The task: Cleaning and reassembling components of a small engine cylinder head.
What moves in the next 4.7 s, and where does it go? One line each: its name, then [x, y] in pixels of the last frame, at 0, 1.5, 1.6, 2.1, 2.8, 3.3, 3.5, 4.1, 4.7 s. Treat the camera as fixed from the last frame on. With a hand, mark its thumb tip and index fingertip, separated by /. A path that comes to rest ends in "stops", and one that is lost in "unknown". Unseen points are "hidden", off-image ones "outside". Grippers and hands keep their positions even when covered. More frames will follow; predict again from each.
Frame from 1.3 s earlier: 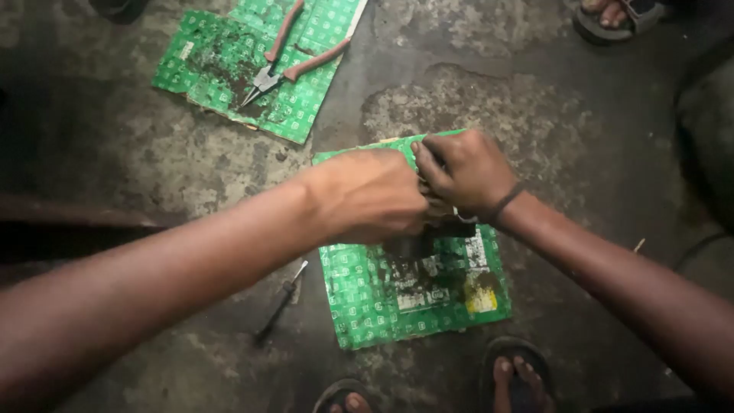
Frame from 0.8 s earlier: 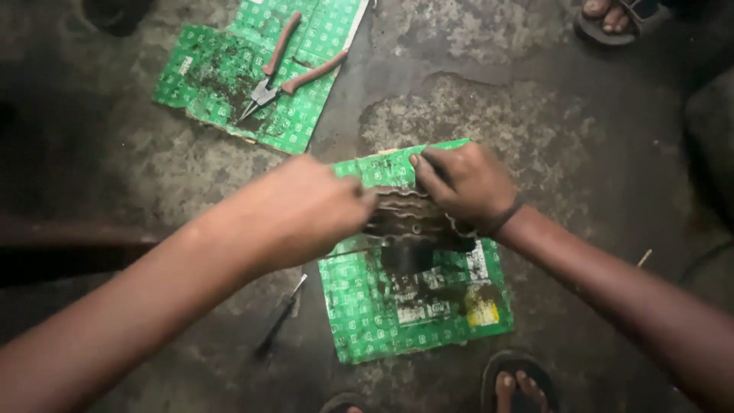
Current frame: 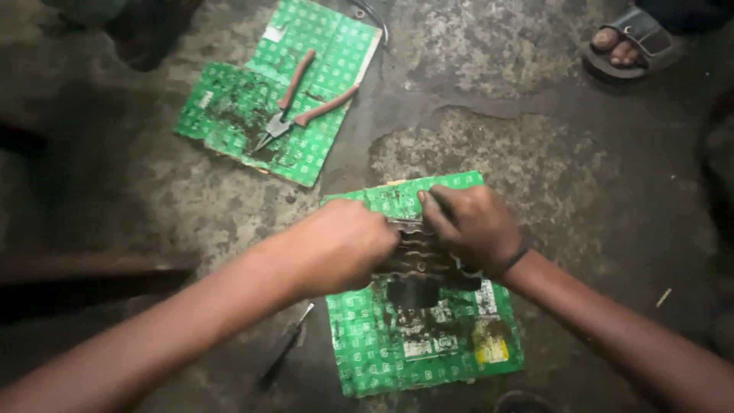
finned black engine cylinder: [421, 259] [434, 268] [426, 270] [421, 271] [411, 278] [419, 278] [426, 276] [435, 276] [436, 272]
flat metal scraper blade: [406, 224] [431, 237] [432, 246] [428, 246] [431, 252] [433, 256] [435, 253] [435, 241] [449, 248]
left hand: [361, 261]/[363, 255] [405, 259]/[406, 246] [395, 257]/[389, 250] [395, 249]/[404, 237] [430, 240]/[425, 236] [414, 256]/[409, 242] [425, 263]/[403, 240] [399, 252]/[394, 251] [408, 257]/[415, 248]
right hand: [422, 198]/[433, 209] [435, 189]/[446, 203] [431, 197]/[443, 207] [431, 198]/[438, 206] [430, 214]/[433, 205] [434, 196]/[437, 192] [441, 190]/[444, 201] [449, 183]/[449, 201] [460, 179]/[452, 203]

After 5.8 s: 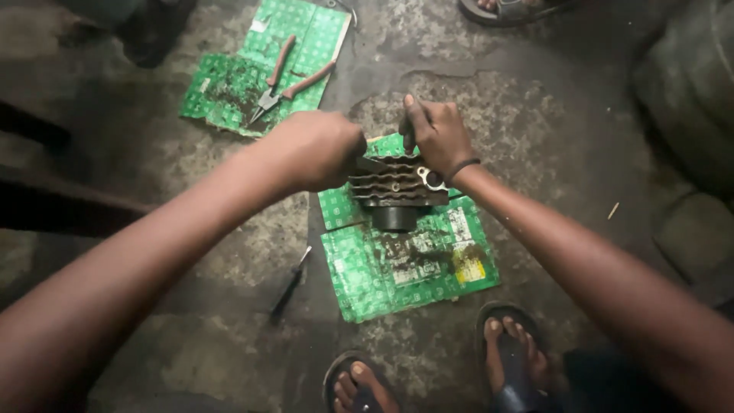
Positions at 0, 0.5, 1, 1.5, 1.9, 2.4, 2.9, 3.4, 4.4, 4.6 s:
flat metal scraper blade: [370, 161] [357, 170] [344, 180] [354, 179] [371, 183] [370, 172] [369, 161] [336, 145] [338, 173] [337, 171]
left hand: [341, 168]/[344, 166] [351, 179]/[349, 178] [326, 194]/[325, 198] [343, 198]/[336, 195] [365, 192]/[365, 200] [328, 158]/[327, 149] [348, 177]/[346, 171] [325, 152]/[316, 161] [333, 186]/[325, 177] [351, 219]/[353, 203]
right hand: [409, 96]/[405, 132] [407, 95]/[406, 129] [391, 108]/[405, 127] [401, 116]/[412, 126] [397, 116]/[411, 126] [398, 119]/[411, 128] [401, 115]/[411, 128] [400, 115]/[411, 130] [384, 124]/[393, 138] [392, 109]/[392, 125]

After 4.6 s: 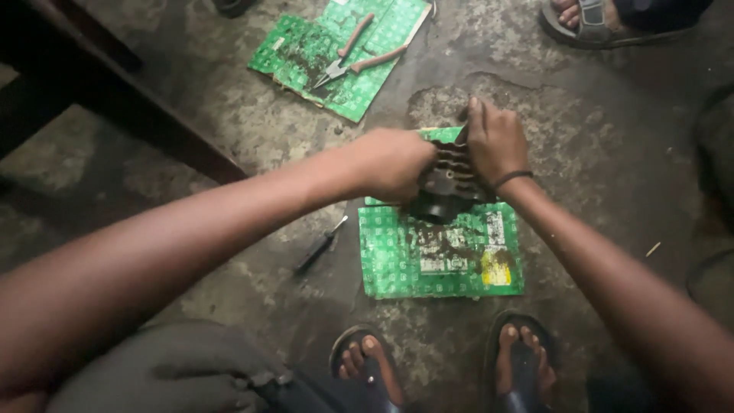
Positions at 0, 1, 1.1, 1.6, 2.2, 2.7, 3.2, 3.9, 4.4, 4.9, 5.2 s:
finned black engine cylinder: [448, 180] [447, 178] [450, 179] [445, 178] [443, 172] stops
flat metal scraper blade: [406, 142] [411, 126] [414, 110] [412, 91] [345, 108] [395, 133] [390, 121] [357, 119] [335, 117] [349, 122] [357, 125]
left hand: [407, 190]/[411, 177] [404, 119]/[401, 117] [401, 98]/[402, 94] [412, 61]/[407, 69] [322, 89]/[323, 76] [324, 96]/[356, 118] [330, 62]/[357, 103] [346, 84]/[352, 92] [262, 73]/[293, 102] [389, 70]/[406, 96] [366, 69]/[387, 106]
right hand: [474, 98]/[465, 116] [466, 107]/[472, 123] [465, 111]/[471, 123] [460, 114]/[472, 118] [460, 109]/[470, 111] [456, 108]/[464, 112] [454, 110]/[463, 115] [461, 101]/[462, 106] stops

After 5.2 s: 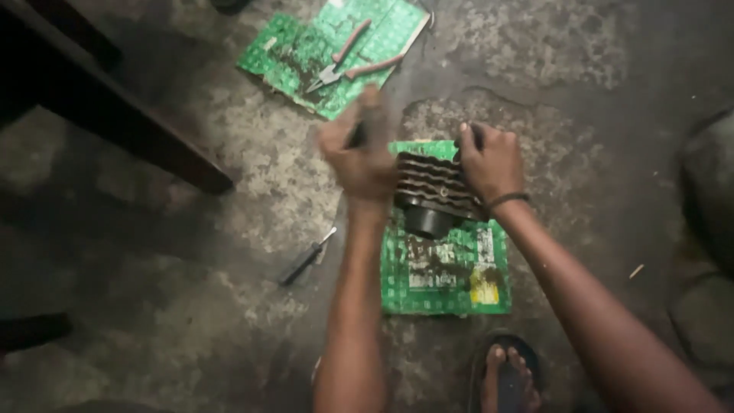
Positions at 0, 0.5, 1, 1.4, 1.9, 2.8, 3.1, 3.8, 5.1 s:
flat metal scraper blade: [356, 155] [372, 161] hidden hidden hidden hidden [360, 128] [354, 149] [357, 158]
left hand: [368, 96]/[388, 134] [309, 97]/[361, 127] [464, 138]/[465, 157] [419, 126]/[425, 151] [388, 104]/[397, 143] [352, 111]/[368, 153] [305, 88]/[340, 128] [329, 123]/[355, 149] [313, 138]/[352, 136]

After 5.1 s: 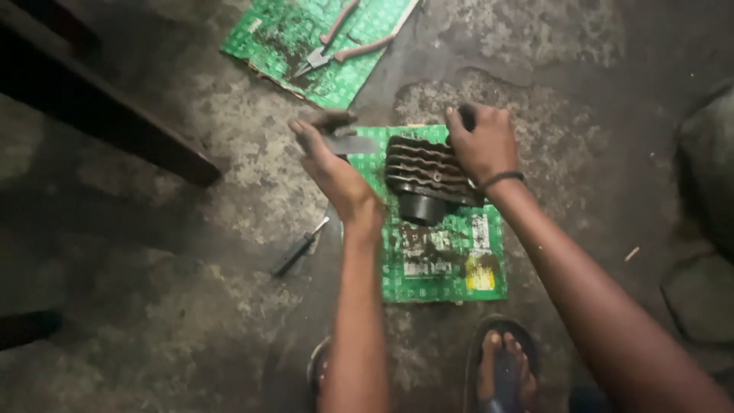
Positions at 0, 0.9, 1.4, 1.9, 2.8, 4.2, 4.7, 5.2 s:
finned black engine cylinder: [430, 179] [437, 184] [445, 189] [441, 185] [439, 186] [441, 193] [445, 200] [446, 204]
flat metal scraper blade: [342, 145] [378, 156] [424, 175] [404, 170] [410, 207] hidden [444, 167] [448, 167]
left hand: [294, 125]/[337, 121] [375, 139]/[372, 141] [429, 163]/[432, 158] [437, 166]/[431, 169] [427, 196]/[431, 199] [414, 189]/[415, 179] [420, 181]/[418, 178] [422, 194]/[416, 199]
right hand: [449, 109]/[456, 123] [456, 117]/[464, 120] [460, 119]/[470, 123] [456, 119]/[466, 122] [455, 124]/[462, 131] [457, 129]/[465, 129] [451, 134]/[458, 135] [452, 135]/[459, 136]

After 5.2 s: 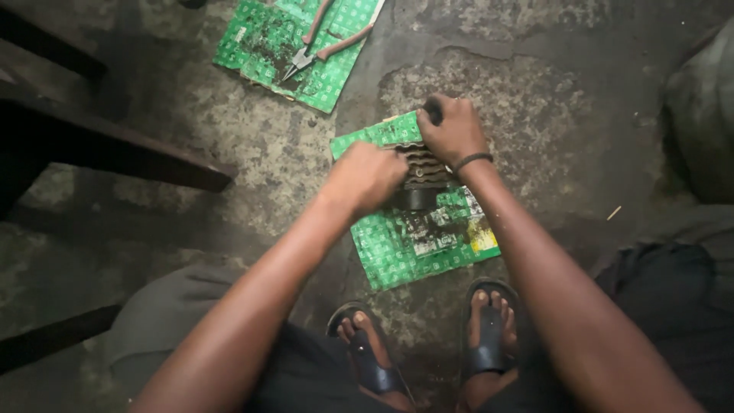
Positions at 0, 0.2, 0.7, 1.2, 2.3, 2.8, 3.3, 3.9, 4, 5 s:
left hand: [390, 173]/[387, 177] [390, 170]/[387, 173] [412, 162]/[408, 167] [378, 156]/[379, 154] [401, 175]/[393, 183] [369, 155]/[367, 161] [371, 158]/[368, 168] [384, 184]/[376, 186] [382, 182]/[376, 186] [377, 175]/[374, 179]

